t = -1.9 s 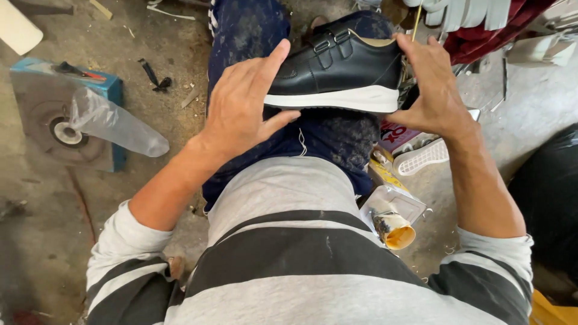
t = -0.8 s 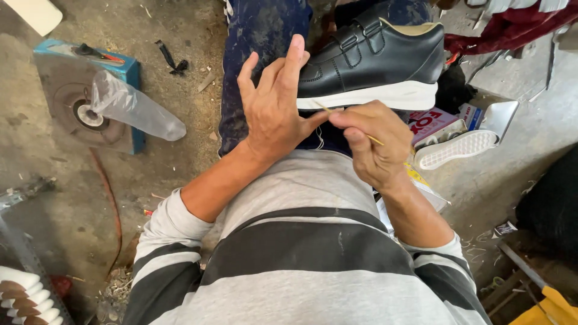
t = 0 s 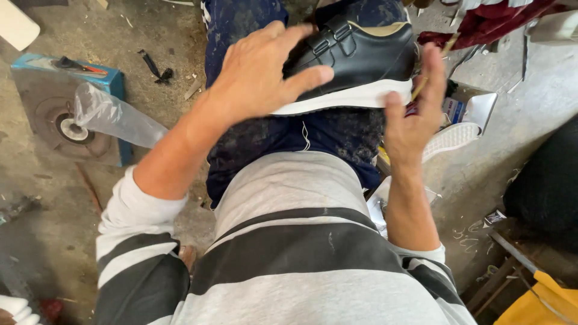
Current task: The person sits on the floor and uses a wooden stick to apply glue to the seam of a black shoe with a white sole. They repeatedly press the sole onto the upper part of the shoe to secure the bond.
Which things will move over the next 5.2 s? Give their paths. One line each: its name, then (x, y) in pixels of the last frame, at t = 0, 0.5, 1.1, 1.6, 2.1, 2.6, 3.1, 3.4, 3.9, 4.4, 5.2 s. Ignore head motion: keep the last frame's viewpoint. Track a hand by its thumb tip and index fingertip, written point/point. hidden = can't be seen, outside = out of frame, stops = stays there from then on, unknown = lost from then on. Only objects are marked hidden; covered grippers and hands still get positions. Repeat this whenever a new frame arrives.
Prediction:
black leather shoe upper with straps: (352, 59) (359, 49) (351, 76) (380, 52) (304, 70) (202, 22) (186, 17) (174, 10) (263, 162) hidden hidden
white rubber sole: (343, 98) (330, 140) (330, 140) (330, 140) (330, 140) (330, 140) (330, 140) (312, 139) (287, 192) (315, 123) (248, 77)
thin wooden stick: (432, 72) (406, 152) (390, 165) (408, 159) (440, 148) outside outside stops
left hand: (334, 79)/(306, 17) (342, 50)/(336, 45) (339, 89)/(319, 62) (339, 139)/(348, 50) (314, 100)/(288, 45) (132, 23)/outside (114, 23)/outside (101, 14)/(172, 4) (257, 198)/(287, 189) (299, 145)/(324, 94) (253, 120)/(220, 47)
right hand: (405, 93)/(436, 61) (372, 146)/(411, 104) (367, 135)/(391, 99) (352, 132)/(377, 108) (372, 138)/(406, 118) outside (341, 289)/(360, 276) (336, 165)/(334, 144) (356, 177)/(280, 136) unknown

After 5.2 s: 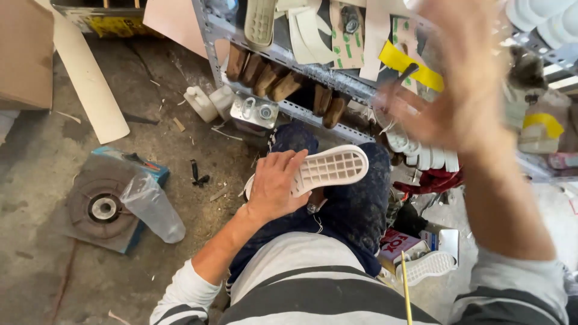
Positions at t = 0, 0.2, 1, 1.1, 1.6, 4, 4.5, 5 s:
white rubber sole: (312, 172) (322, 197) (520, 171) (490, 152) (325, 13) outside stops
white rubber sole: (426, 267) (426, 267) (426, 267) (426, 267) hidden (371, 178) (384, 173) (345, 174)
black leather shoe upper with straps: hidden hidden hidden hidden hidden hidden (435, 126) (452, 211)
left hand: (307, 198)/(304, 153) (314, 211)/(328, 178) (326, 176)/(329, 152) (325, 176)/(330, 152) (333, 174)/(334, 153) unknown
right hand: (336, 185)/(331, 114) (334, 219)/(328, 177) (484, 190)/(504, 182) (463, 174)/(480, 160) (315, 13)/(327, 10) (398, 200)/(406, 179) (435, 202)/(417, 160) (473, 229)/(431, 197)

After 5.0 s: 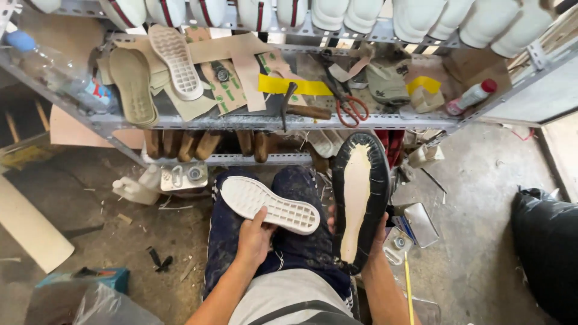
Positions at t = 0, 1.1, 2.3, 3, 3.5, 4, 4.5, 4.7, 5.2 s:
white rubber sole: (269, 205) (212, 199) (207, 215) (211, 229) (309, 185) (271, 171) (268, 169) (266, 170) (258, 190)
black leather shoe upper with straps: (359, 200) (280, 161) (237, 207) (252, 210) (276, 177) (247, 175) (250, 171) (249, 173) (243, 195)
left hand: (264, 207)/(265, 205) (170, 185)/(197, 165) (227, 217)/(194, 171) (220, 204)/(201, 172) (247, 191)/(273, 190) (241, 178)/(222, 154) (259, 176)/(244, 158) (259, 179)/(245, 160) (252, 211)/(241, 178)
right hand: (383, 209)/(338, 195) (281, 177)/(260, 172) (264, 240)/(278, 205) (299, 241)/(295, 201) (264, 198)/(283, 166) (276, 172)/(267, 136) (273, 160)/(263, 148) (272, 159)/(259, 148) (268, 169)/(256, 157)

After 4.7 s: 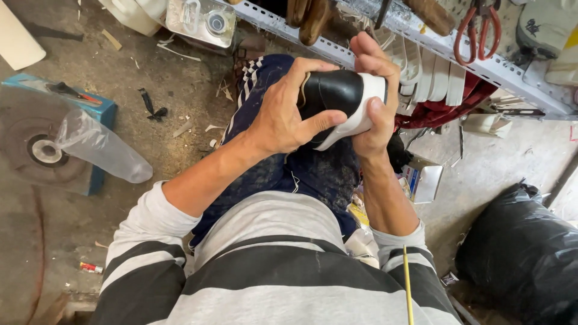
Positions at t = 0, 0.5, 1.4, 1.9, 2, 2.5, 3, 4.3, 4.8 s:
thin wooden stick: (408, 287) (408, 287) (366, 202) (336, 195) (342, 190) (336, 180) (330, 159) (305, 118) (277, 164)
white rubber sole: (361, 110) (338, 137) (292, 171) (291, 174) (293, 174) (291, 169) (292, 160) (278, 149) (294, 145)
black leather shoe upper with straps: (330, 97) (308, 129) (275, 137) (273, 138) (275, 138) (274, 134) (279, 131) (264, 125) (275, 126)
left hand: (343, 118)/(328, 69) (312, 159)/(314, 101) (303, 171)/(281, 125) (304, 179)/(286, 128) (304, 174)/(287, 131) (297, 177)/(278, 140) (283, 184)/(271, 144) (243, 167)/(284, 154) (244, 161)/(275, 151)
right hand: (382, 99)/(365, 63) (367, 112)/(351, 74) (334, 226)/(328, 202) (308, 204)/(305, 188) (312, 202)/(309, 186) (323, 180)/(311, 174) (324, 158)/(306, 161) (290, 154)/(293, 113) (280, 166)/(269, 160)

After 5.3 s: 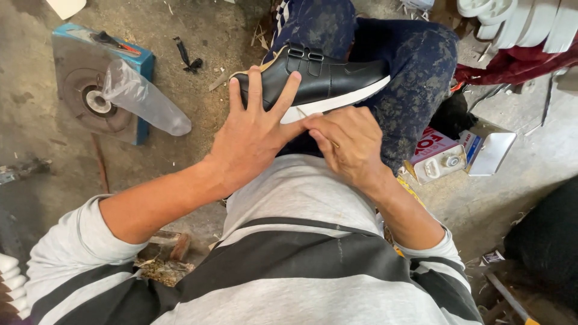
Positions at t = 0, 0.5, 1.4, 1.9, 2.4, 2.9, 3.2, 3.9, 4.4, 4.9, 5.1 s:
thin wooden stick: (318, 127) (329, 122) (344, 208) (334, 132) (349, 127) (361, 120) (386, 112) (404, 102) (416, 88) (382, 50) (448, 90)
white rubber sole: (330, 103) (327, 103) (330, 104) (328, 107) (330, 106) (329, 106) (328, 106) (330, 107) (330, 106) (324, 106) (338, 129)
black leather shoe upper with straps: (311, 78) (308, 77) (313, 77) (313, 79) (314, 79) (313, 80) (313, 80) (314, 80) (314, 80) (308, 80) (344, 91)
left hand: (279, 122)/(310, 111) (286, 127)/(326, 111) (288, 132)/(326, 114) (290, 127)/(325, 111) (295, 130)/(329, 114) (293, 129)/(329, 115) (292, 129)/(328, 115) (290, 128)/(328, 115) (292, 125)/(329, 114) (267, 123)/(310, 114) (290, 121)/(315, 94)
right hand: (318, 129)/(309, 123) (324, 130)/(322, 123) (379, 210)/(369, 194) (328, 133)/(321, 125) (350, 128)/(343, 120) (366, 123)/(354, 115) (385, 116)/(371, 110) (412, 99)/(391, 97) (420, 85)/(401, 82) (379, 102)/(374, 59) (401, 142)/(425, 95)

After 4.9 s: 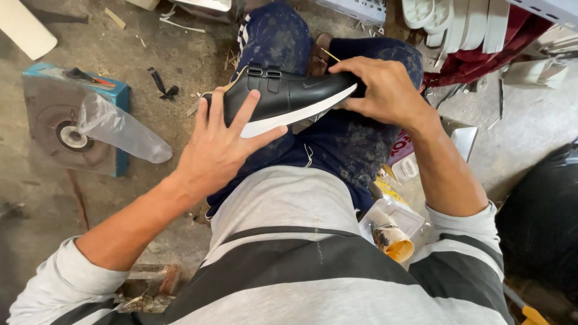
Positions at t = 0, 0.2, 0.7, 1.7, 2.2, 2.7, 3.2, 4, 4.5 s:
thin wooden stick: (339, 61) (393, 89) (387, 122) (389, 205) (414, 213) (431, 202) (393, 197) (376, 183) (378, 128)
white rubber sole: (294, 116) (306, 134) (326, 151) (331, 134) (332, 132) (334, 153) (359, 156) (359, 144) (351, 149)
black leather shoe upper with straps: (275, 94) (307, 99) (340, 104) (350, 107) (348, 101) (343, 107) (342, 107) (336, 106) (332, 108)
left hand: (242, 137)/(280, 123) (264, 133)/(280, 104) (343, 146)/(323, 87) (393, 186)/(394, 104) (400, 164)/(388, 101) (379, 157)/(362, 98) (346, 155)/(317, 93) (321, 162)/(288, 96) (325, 160)/(297, 94)
right hand: (343, 108)/(332, 70) (362, 138)/(374, 94) (355, 155)/(371, 129) (372, 210)/(381, 190) (398, 213)/(401, 197) (431, 211)/(411, 187) (405, 205)/(378, 185) (391, 187)/(360, 173) (352, 154)/(370, 119)

